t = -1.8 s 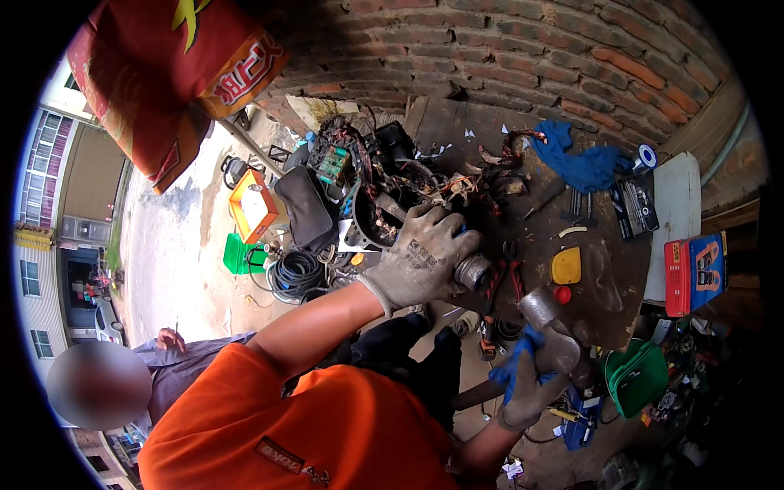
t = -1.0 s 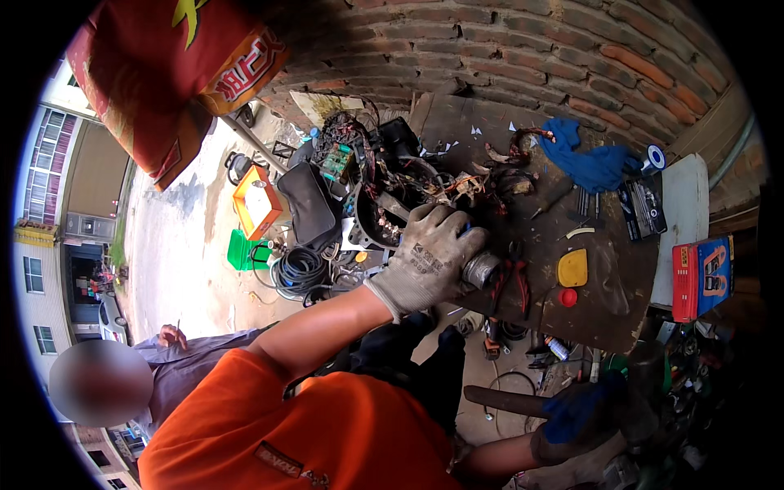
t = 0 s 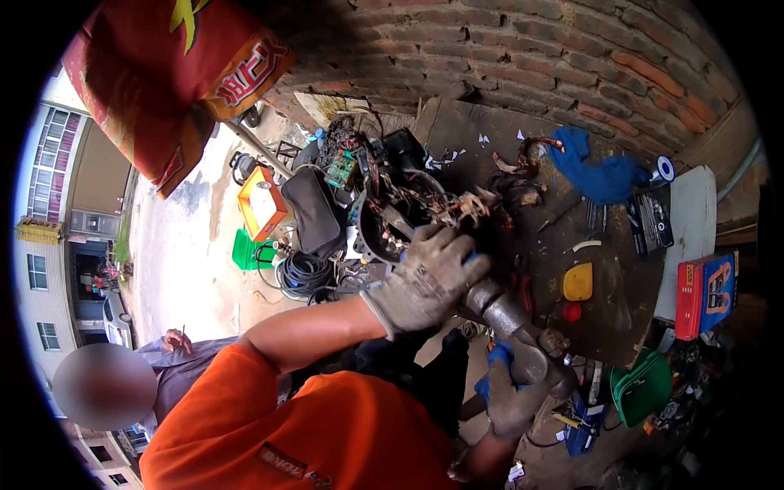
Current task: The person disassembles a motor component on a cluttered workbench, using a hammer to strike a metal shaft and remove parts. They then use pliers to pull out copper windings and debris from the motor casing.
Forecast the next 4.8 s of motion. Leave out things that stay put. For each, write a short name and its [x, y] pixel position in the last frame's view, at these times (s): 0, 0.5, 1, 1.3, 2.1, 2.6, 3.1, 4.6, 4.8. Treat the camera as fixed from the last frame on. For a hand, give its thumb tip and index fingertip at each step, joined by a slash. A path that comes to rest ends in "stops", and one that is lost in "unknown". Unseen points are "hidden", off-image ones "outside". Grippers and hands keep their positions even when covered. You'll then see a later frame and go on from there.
hammer: [521, 349] [581, 430] [580, 343] [568, 310] [552, 274] hidden hidden [559, 253] [559, 253]
steel chisel with thick handle: [447, 267] [431, 268] [471, 339] [494, 347] [516, 300] [519, 303] [448, 308] hidden hidden
motor casing with copper windings: [402, 217] [402, 217] [402, 217] [402, 217] [402, 217] [402, 217] [418, 221] [422, 207] [427, 212]
left hand: [466, 300]/[483, 259] [458, 302]/[471, 272] [483, 427]/[499, 420] [492, 383]/[513, 380] [517, 311]/[532, 290] [516, 329]/[535, 311] [429, 333]/[432, 312] [419, 222]/[399, 183] [409, 229]/[393, 183]
right hand: [516, 364]/[539, 346] [602, 405]/[633, 390] [559, 361]/[572, 338] [564, 271]/[586, 248] [551, 231]/[572, 209] [365, 165]/[385, 132] [394, 170]/[438, 153] [370, 240]/[382, 214] [393, 291]/[396, 261]

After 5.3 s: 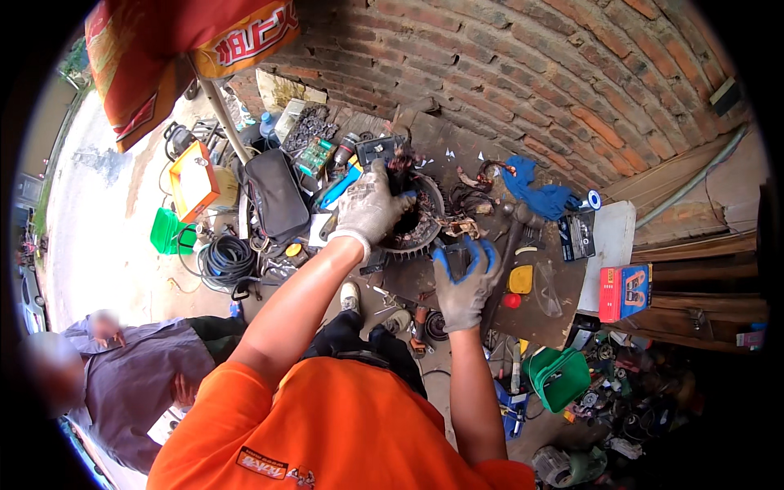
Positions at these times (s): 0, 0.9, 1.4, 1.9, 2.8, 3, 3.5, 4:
left hand: [406, 198]/[381, 172] [378, 198]/[372, 181] [380, 198]/[385, 176] [390, 209]/[388, 187] [404, 199]/[395, 178] [391, 210]/[395, 185] [382, 242]/[372, 184] [396, 250]/[382, 195]
right hand: [440, 254]/[466, 237] [434, 241]/[449, 222] [438, 237]/[451, 222] [436, 234]/[451, 220] [440, 236]/[454, 223] [442, 236]/[457, 223] [397, 222]/[418, 221] [412, 249]/[425, 236]

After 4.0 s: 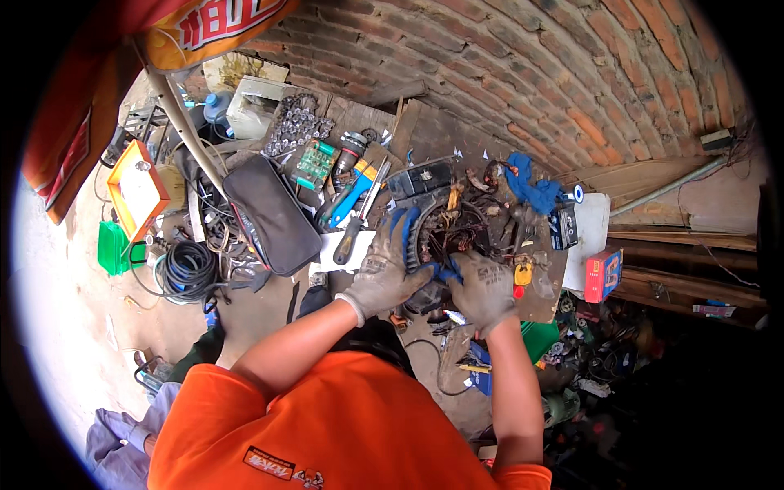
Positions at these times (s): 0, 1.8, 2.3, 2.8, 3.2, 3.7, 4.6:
red-handled pliers: hidden [502, 283] [502, 283] [502, 283] [504, 281] [521, 337] [471, 257]
left hand: [430, 271]/[405, 211] [409, 221]/[404, 208] [402, 221]/[399, 207] [405, 214]/[403, 196] [397, 208]/[403, 190] [389, 201]/[402, 193] [398, 209]/[412, 196]
right hand: [448, 270]/[454, 252] [477, 302]/[491, 295] [453, 295]/[467, 291] [476, 277]/[482, 271] [486, 273]/[494, 274] [510, 326]/[490, 305] [459, 272]/[459, 264]

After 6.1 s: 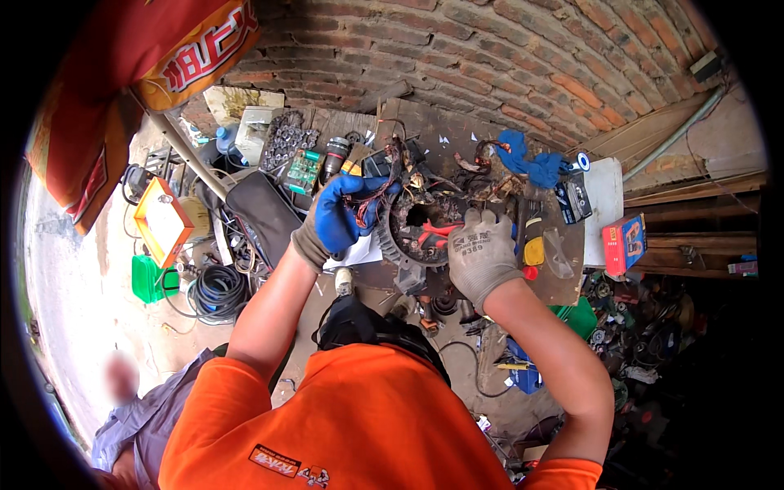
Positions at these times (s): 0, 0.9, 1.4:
red-handled pliers: [435, 232] [440, 216] [429, 224]

